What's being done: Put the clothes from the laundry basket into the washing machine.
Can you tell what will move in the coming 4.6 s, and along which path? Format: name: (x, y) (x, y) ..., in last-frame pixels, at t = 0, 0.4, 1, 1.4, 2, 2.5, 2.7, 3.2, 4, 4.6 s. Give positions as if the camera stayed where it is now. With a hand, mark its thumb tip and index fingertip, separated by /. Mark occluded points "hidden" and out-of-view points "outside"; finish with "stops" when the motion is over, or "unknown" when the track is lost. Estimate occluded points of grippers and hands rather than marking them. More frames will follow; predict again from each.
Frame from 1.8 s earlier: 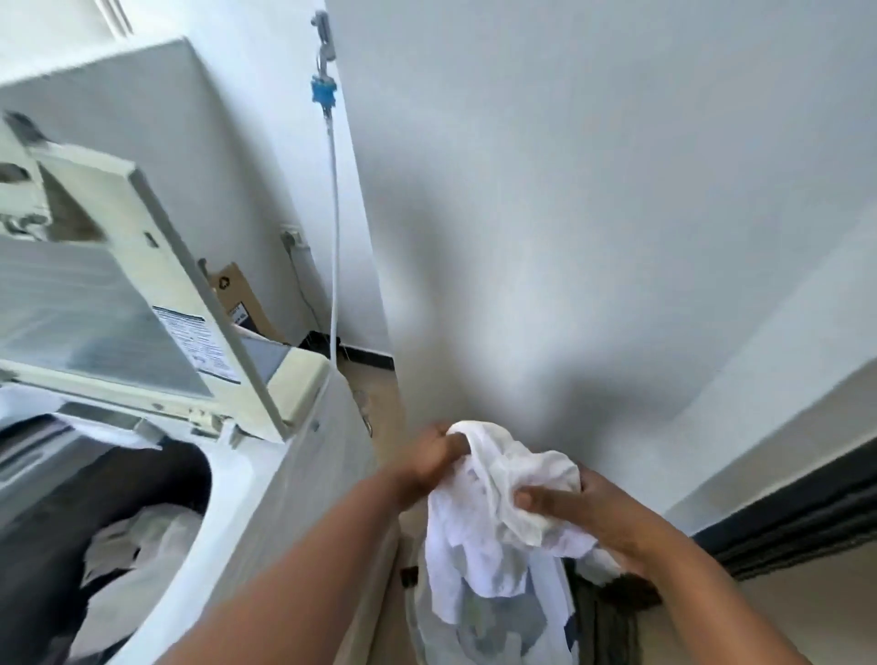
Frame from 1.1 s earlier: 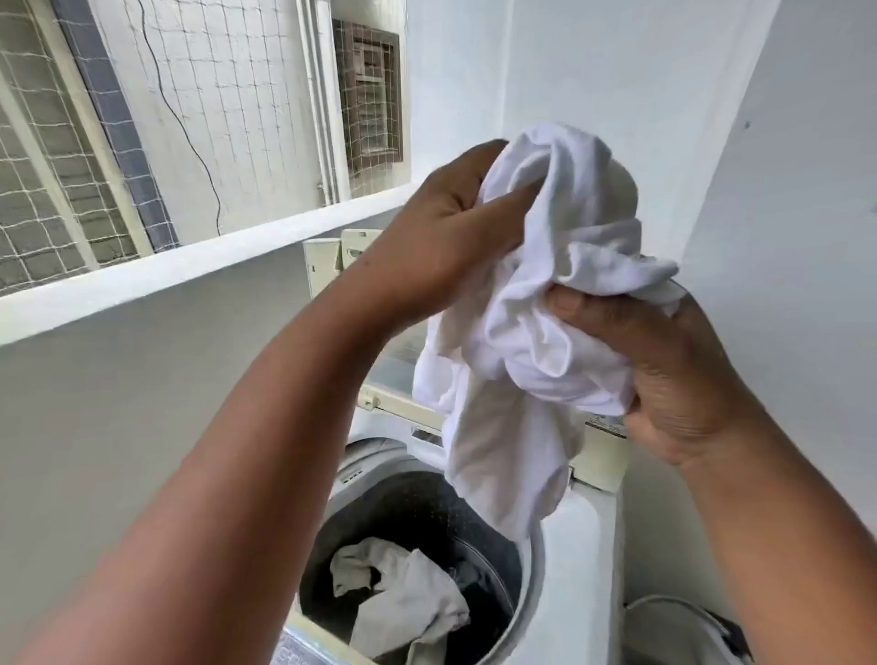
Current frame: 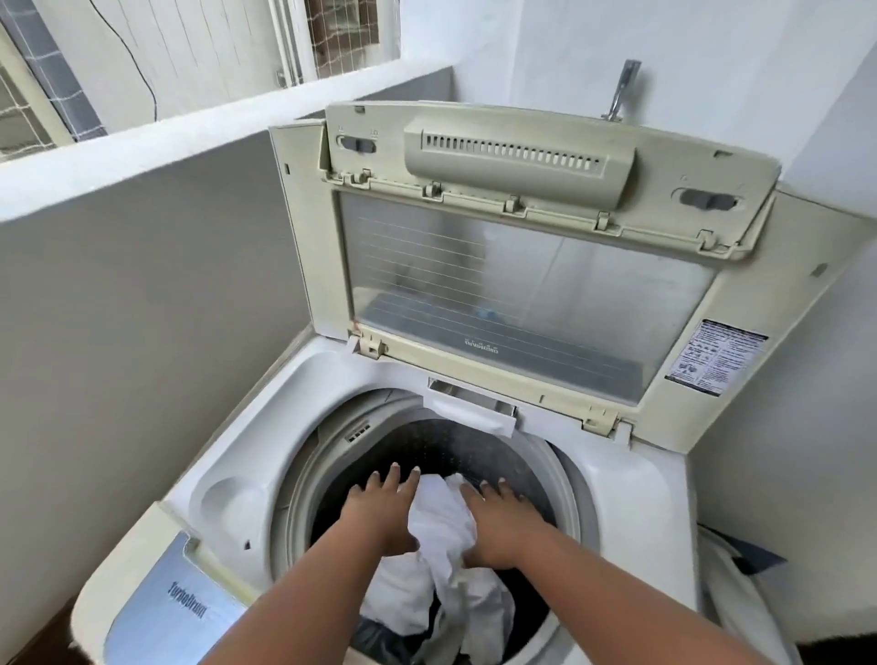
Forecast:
large white garment: (433, 542) (459, 545) stops
small bunch of white clothes: (655, 621) (655, 621) (655, 621) (655, 621) (655, 621) (651, 635) (679, 632) (791, 595) (792, 466) (445, 493)
left hand: (418, 542)/(414, 464) (550, 541)/(539, 437) (862, 645)/(830, 543) (744, 643)/(719, 585) outside/(645, 655) outside (668, 662)/(662, 653) (761, 566)/(760, 534) outside (419, 439)/(451, 422)
right hand: (458, 560)/(462, 477) (557, 554)/(566, 463) outside outside (680, 647)/(665, 629) (678, 644)/(667, 634) (706, 655)/(697, 640) (860, 624)/(854, 595) outside (475, 449)/(463, 408)

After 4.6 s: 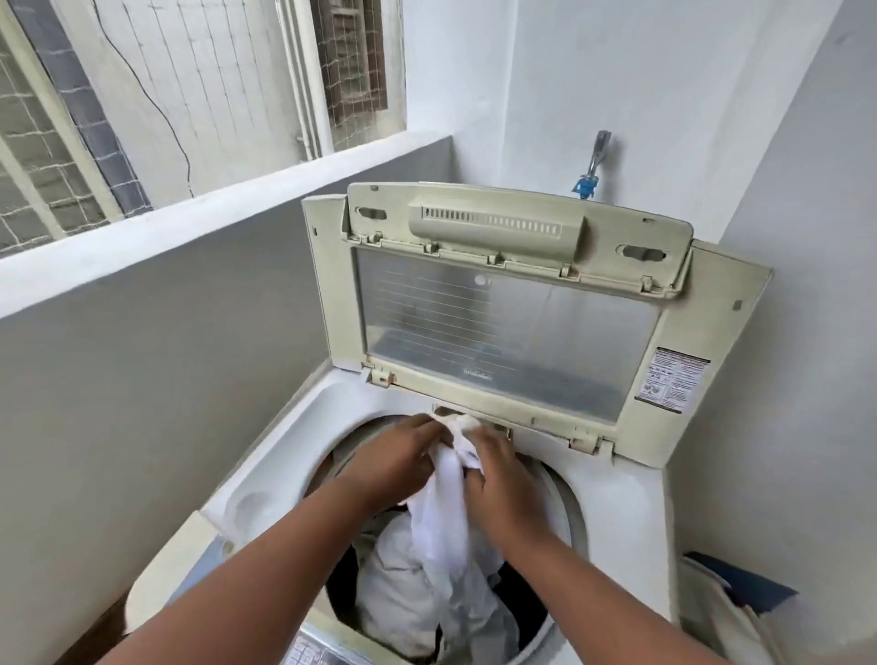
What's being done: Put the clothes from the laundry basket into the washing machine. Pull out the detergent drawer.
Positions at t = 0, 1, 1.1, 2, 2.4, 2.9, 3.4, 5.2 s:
small bunch of white clothes: (447, 507) (449, 553) (449, 551) (448, 546) (448, 546) (448, 546) (448, 546) hidden
left hand: (423, 453)/(450, 439) (442, 575)/(432, 491) (442, 577)/(433, 489) (456, 529)/(449, 439) (459, 490)/(451, 417) (452, 479)/(454, 412) (433, 485)/(445, 429) (98, 559)/(109, 516)
right hand: (470, 459)/(461, 427) (471, 572)/(456, 511) (474, 574)/(459, 510) (492, 541)/(479, 467) (483, 498)/(487, 434) (485, 484)/(490, 436) (478, 471)/(494, 442) unknown

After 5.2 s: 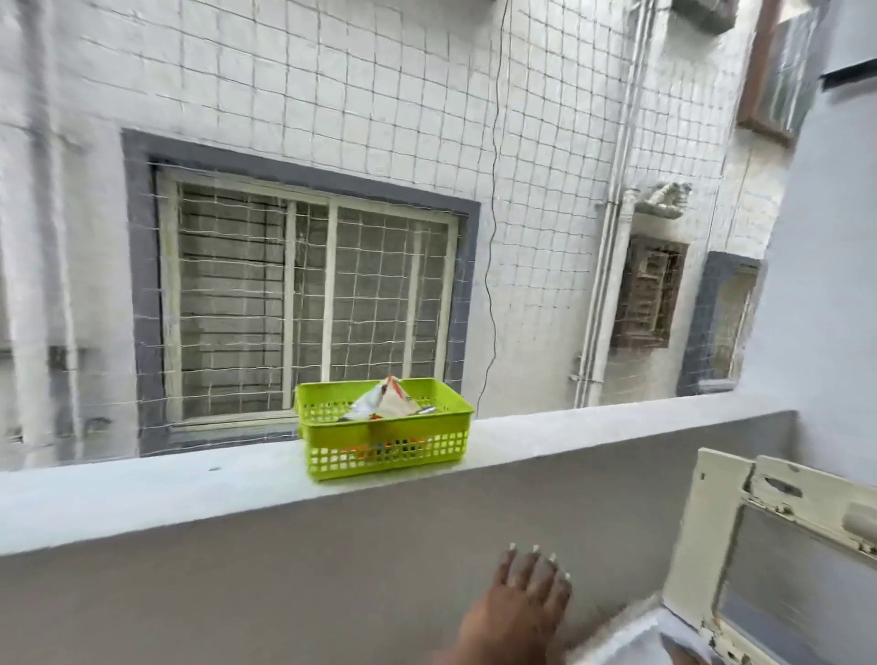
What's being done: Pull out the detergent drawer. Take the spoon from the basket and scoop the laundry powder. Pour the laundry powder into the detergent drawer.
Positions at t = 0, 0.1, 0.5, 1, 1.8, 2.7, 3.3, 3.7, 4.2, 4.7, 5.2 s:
metal spoon: (423, 410) (423, 410) (423, 410) (403, 422) (388, 410) (391, 409) (413, 400) (526, 448) outside outside outside
orange and white laundry powder packet: (382, 409) (382, 409) (382, 409) (368, 417) (364, 416) (371, 413) (364, 413) stops
left hand: outside/(530, 640) (501, 656)/(495, 569) (400, 414)/(404, 355) (388, 393)/(373, 400) (390, 381)/(363, 402) (388, 372)/(378, 399) (385, 355)/(385, 374) (450, 324)/(478, 346) outside outside outside

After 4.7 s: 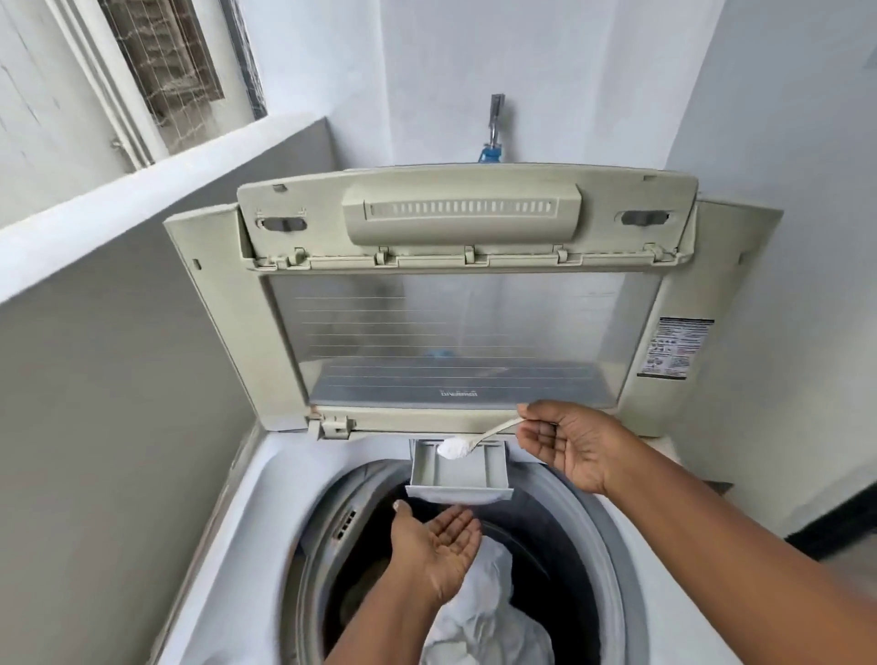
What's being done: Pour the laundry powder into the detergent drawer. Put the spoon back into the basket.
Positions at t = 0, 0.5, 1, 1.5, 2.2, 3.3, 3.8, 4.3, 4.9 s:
metal spoon: (477, 439) (479, 461) (483, 454) (479, 459) (485, 446) hidden hidden hidden hidden
left hand: (402, 494)/(464, 516) (405, 495)/(462, 511) (413, 489)/(466, 503) (413, 489)/(467, 498) (395, 489)/(453, 508) unknown
right hand: (517, 414)/(520, 419) (516, 444)/(517, 447) (521, 451)/(518, 446) (526, 472)/(515, 465) (532, 463)/(522, 459) unknown

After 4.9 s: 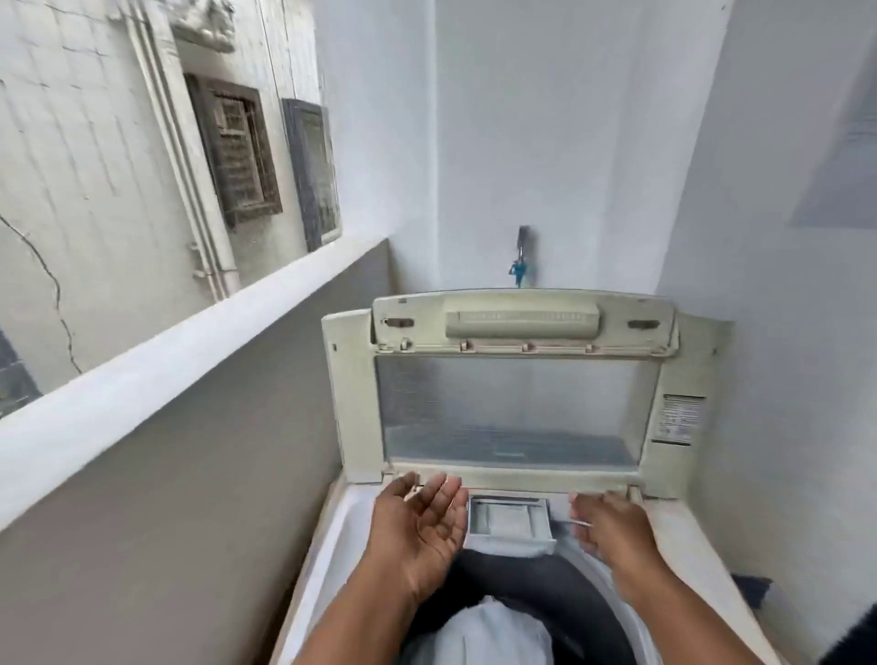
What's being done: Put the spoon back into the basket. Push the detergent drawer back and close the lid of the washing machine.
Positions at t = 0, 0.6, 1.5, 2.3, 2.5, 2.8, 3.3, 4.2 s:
washing machine lid: (518, 391) (518, 391) (518, 391) (518, 391) (519, 390) (521, 393) (524, 418) (519, 580)
left hand: (424, 473)/(452, 480) (473, 539)/(479, 535) (475, 513)/(478, 511) (490, 189)/(500, 187) (493, 279)/(474, 273) (492, 284)/(479, 301) (500, 339)/(480, 357) outside
right hand: (574, 508)/(573, 512) (548, 548)/(552, 530) (544, 514)/(550, 508) (604, 186)/(598, 190) (521, 269)/(531, 285) (521, 281)/(544, 306) (532, 340)/(559, 372) outside

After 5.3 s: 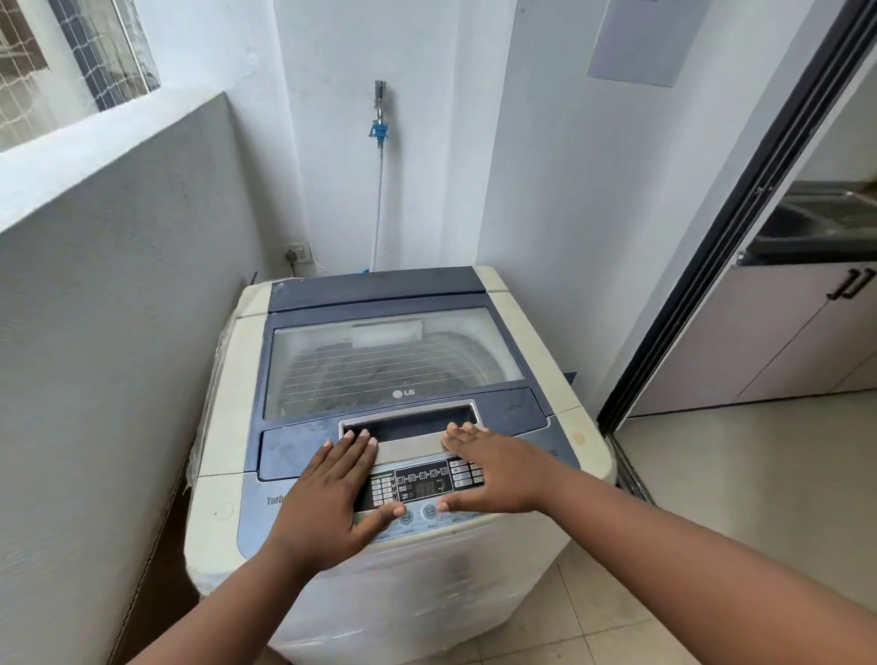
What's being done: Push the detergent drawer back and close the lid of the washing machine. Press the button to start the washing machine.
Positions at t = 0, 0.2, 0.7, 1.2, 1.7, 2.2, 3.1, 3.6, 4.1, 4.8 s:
left hand: (401, 502)/(375, 449) (405, 521)/(372, 459) (409, 545)/(377, 468) (412, 545)/(378, 463) (443, 531)/(407, 466) (472, 585)/(447, 517) (448, 614)/(435, 542) (467, 560)/(410, 498) (476, 574)/(431, 507) (426, 563)/(424, 500)
right hand: (442, 500)/(443, 429) (496, 473)/(509, 423) (514, 494)/(523, 449) (542, 510)/(535, 431) (542, 510)/(538, 440) (545, 512)/(543, 445) (544, 512)/(535, 435) (542, 511)/(535, 433) (546, 511)/(543, 427) (549, 494)/(536, 458)

